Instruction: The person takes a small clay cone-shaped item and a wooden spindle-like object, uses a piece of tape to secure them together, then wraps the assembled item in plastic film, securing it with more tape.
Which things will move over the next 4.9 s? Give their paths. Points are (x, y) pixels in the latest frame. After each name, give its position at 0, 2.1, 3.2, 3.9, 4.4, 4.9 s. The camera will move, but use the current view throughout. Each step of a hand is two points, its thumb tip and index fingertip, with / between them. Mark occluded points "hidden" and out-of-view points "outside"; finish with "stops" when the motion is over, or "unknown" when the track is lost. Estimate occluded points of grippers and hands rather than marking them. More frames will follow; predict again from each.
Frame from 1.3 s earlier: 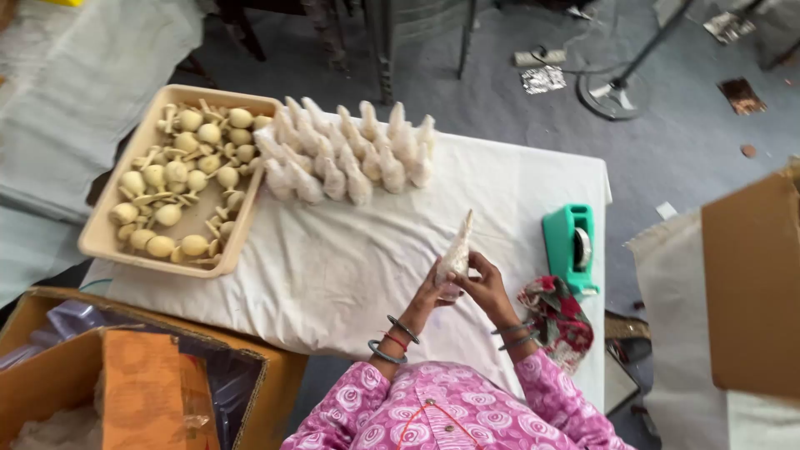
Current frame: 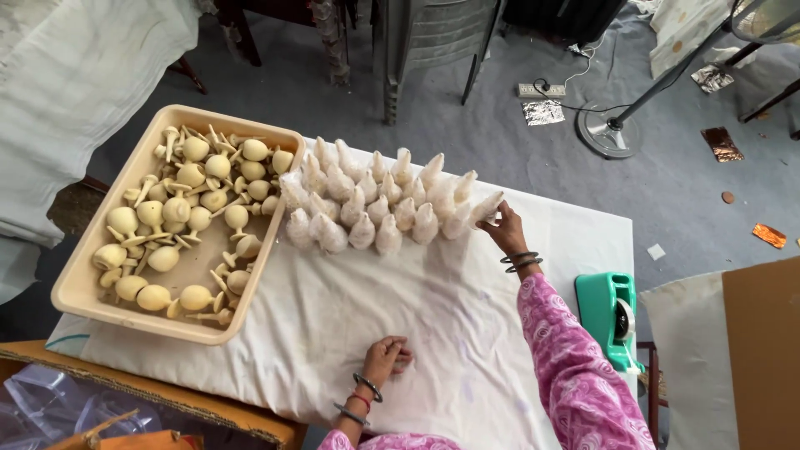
plastic-wrapped cone-shaped item: (485, 209) (489, 225) stops
red and green patterned cloth: (600, 433) (600, 433) (600, 433) (601, 396) (555, 372) (534, 330)
right hand: (477, 222)/(487, 204) (527, 360)/(535, 358) (516, 347)/(532, 334) (585, 388)/(628, 411) (546, 360)/(561, 342) (523, 302)/(518, 292)

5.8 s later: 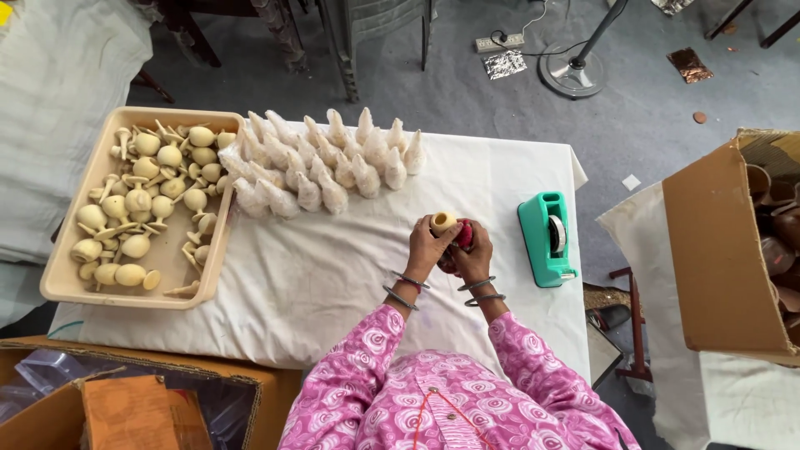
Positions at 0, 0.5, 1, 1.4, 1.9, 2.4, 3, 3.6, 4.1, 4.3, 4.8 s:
red and green patterned cloth: (459, 243) (456, 246) (466, 244) (457, 241) (441, 259) (446, 252) (444, 220) (449, 229) (448, 239) (438, 235) (452, 247)
left hand: (460, 229)/(440, 216) (451, 225)/(442, 202) (446, 230)/(432, 204) (450, 253)/(440, 218) (437, 234)/(434, 216) (445, 236)/(437, 211) (416, 208)/(437, 201) (420, 210)/(437, 213) (420, 211)/(431, 213) (420, 205)/(420, 200) (412, 197)/(421, 193)
right hand: (453, 240)/(460, 221) (462, 232)/(458, 219) (468, 239)/(475, 220) (455, 223)/(449, 221) (449, 248)/(444, 232) (455, 242)/(452, 230) (447, 221)/(444, 204) (446, 223)/(450, 203) (453, 215)/(442, 214) (439, 235)/(436, 220) (457, 241)/(449, 228)

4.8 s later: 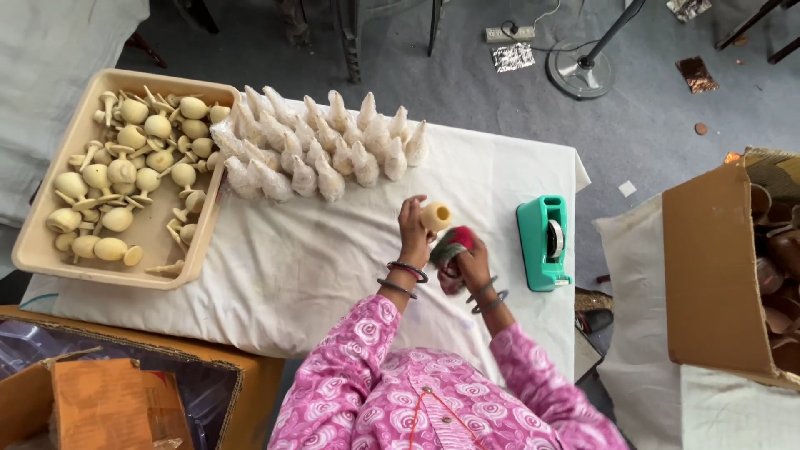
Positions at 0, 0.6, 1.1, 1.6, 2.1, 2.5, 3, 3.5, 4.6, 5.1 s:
red and green patterned cloth: (452, 254) (450, 262) (466, 248) (455, 269) (457, 255) (461, 254) (456, 262) (458, 260) (474, 273) (475, 293)
small wooden goblet-shaped pot: (436, 216) (437, 246) (451, 235) (446, 237) (440, 245) (438, 227) (448, 235) (448, 241) (451, 258) (458, 226)
left hand: (417, 198)/(426, 195) (430, 213)/(434, 213) (438, 218)/(436, 234) (429, 213)/(437, 219) (433, 225)/(438, 219) (427, 225)/(442, 224) (446, 234)/(438, 221) (456, 254)/(448, 224) (454, 274)/(449, 218) (458, 241)/(457, 200)
right hand: (458, 247)/(451, 233) (450, 255)/(444, 234) (462, 244)/(460, 229) (456, 247)/(452, 236) (454, 252)/(451, 234) (457, 251)/(467, 223) (448, 256)/(463, 223) (456, 260)/(459, 237) (473, 254)/(475, 242) (471, 306)/(497, 283)

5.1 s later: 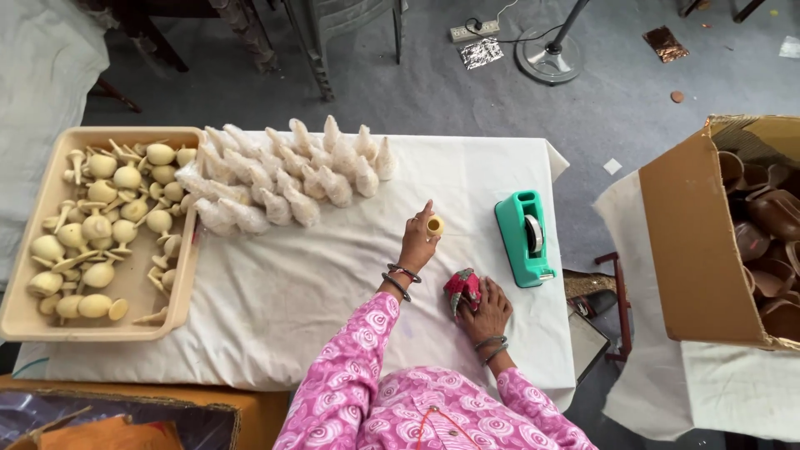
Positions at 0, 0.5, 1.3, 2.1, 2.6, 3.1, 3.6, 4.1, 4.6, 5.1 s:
red and green patterned cloth: (462, 290) (476, 286) (476, 286) (460, 277) (443, 311) (442, 301) (446, 292) (458, 291) (432, 275) (443, 262)
wooden spindle-shaped lid: hidden hidden (173, 260) (315, 249) (426, 286) (420, 275) (423, 269) (427, 276) (439, 257) (451, 239)
left hand: (437, 241)/(429, 201) (380, 247)/(373, 232) (169, 265)/(165, 271) (301, 244)/(310, 241) (432, 283)/(432, 282) (421, 269)/(425, 270) (417, 269)/(422, 265) (429, 279)/(428, 271) (426, 261)/(419, 259) (424, 247)/(434, 251)
right hand: (460, 303)/(482, 277) (474, 299)/(494, 276) (477, 292)/(495, 276) (466, 282)/(466, 262) (430, 302)/(428, 294) (435, 284)/(431, 278) (456, 269)/(445, 267) (449, 275)/(450, 273) (421, 279)/(427, 260) (435, 249)/(435, 241)

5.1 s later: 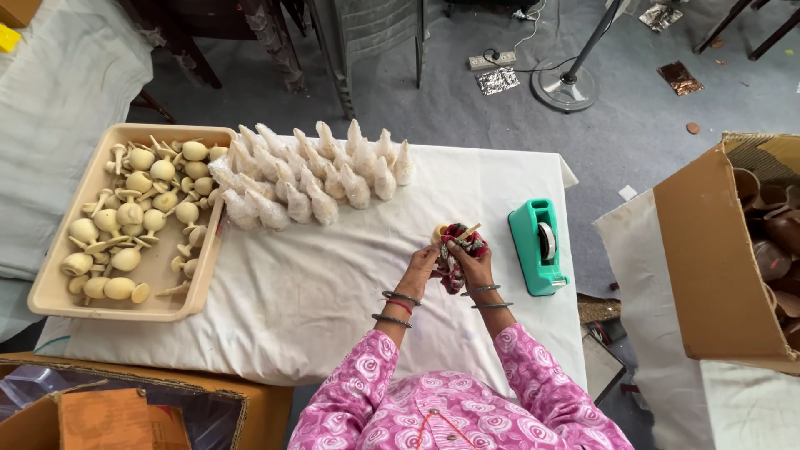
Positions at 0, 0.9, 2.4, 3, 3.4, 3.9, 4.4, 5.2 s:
red and green patterned cloth: (458, 255) (456, 268) (469, 280) stops
wooden spindle-shaped lid: (466, 234) (443, 255) (451, 215) (462, 205) (442, 234) (262, 231) (235, 244) (193, 266)
wooden spindle-shaped lid: (174, 290) (174, 290) (174, 290) (174, 290) (174, 290) (174, 290) (245, 268) (362, 232)
left hand: (439, 244)/(449, 249) (438, 266)/(434, 250) (456, 235)/(442, 213) (454, 235)/(440, 214) (430, 234)/(420, 218) (258, 231)/(262, 233) (182, 270)/(177, 269) (355, 232)/(355, 231)
right hand: (450, 242)/(451, 236) (458, 247)/(459, 244) (448, 220)/(448, 213) (459, 209)/(462, 206) (432, 236)/(437, 229) (389, 240)/(393, 226) (406, 249)/(409, 243) (439, 242)/(438, 229)

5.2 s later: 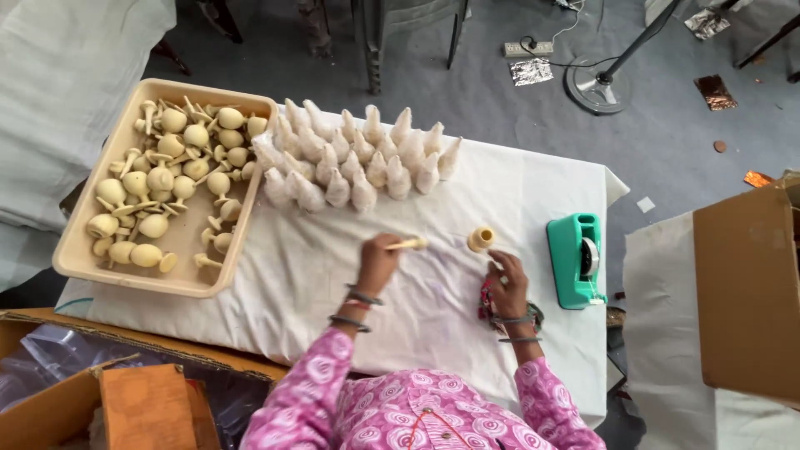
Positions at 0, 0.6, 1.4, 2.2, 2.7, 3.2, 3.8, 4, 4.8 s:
small wooden goblet-shaped pot: (480, 239) (490, 239) (500, 234) stops
wooden spindle-shaped lid: (406, 244) (532, 242) (516, 226) (527, 226) (348, 226) hidden hidden hidden hidden
left hand: (399, 244)/(399, 242) (497, 265)/(484, 232) (511, 246)/(499, 223) (495, 246)/(487, 216) (348, 229)/(344, 224) (237, 245)/(228, 249) (226, 198)/(224, 193) (224, 189)/(219, 184) (241, 175)/(235, 182)
right hand: (490, 264)/(490, 251) (520, 244)/(523, 236) (508, 233)/(509, 223) (517, 229)/(522, 229) (470, 244)/(474, 229) (503, 254)/(506, 248) (521, 277)/(532, 275) (515, 277)/(527, 275) (514, 272)/(526, 268)

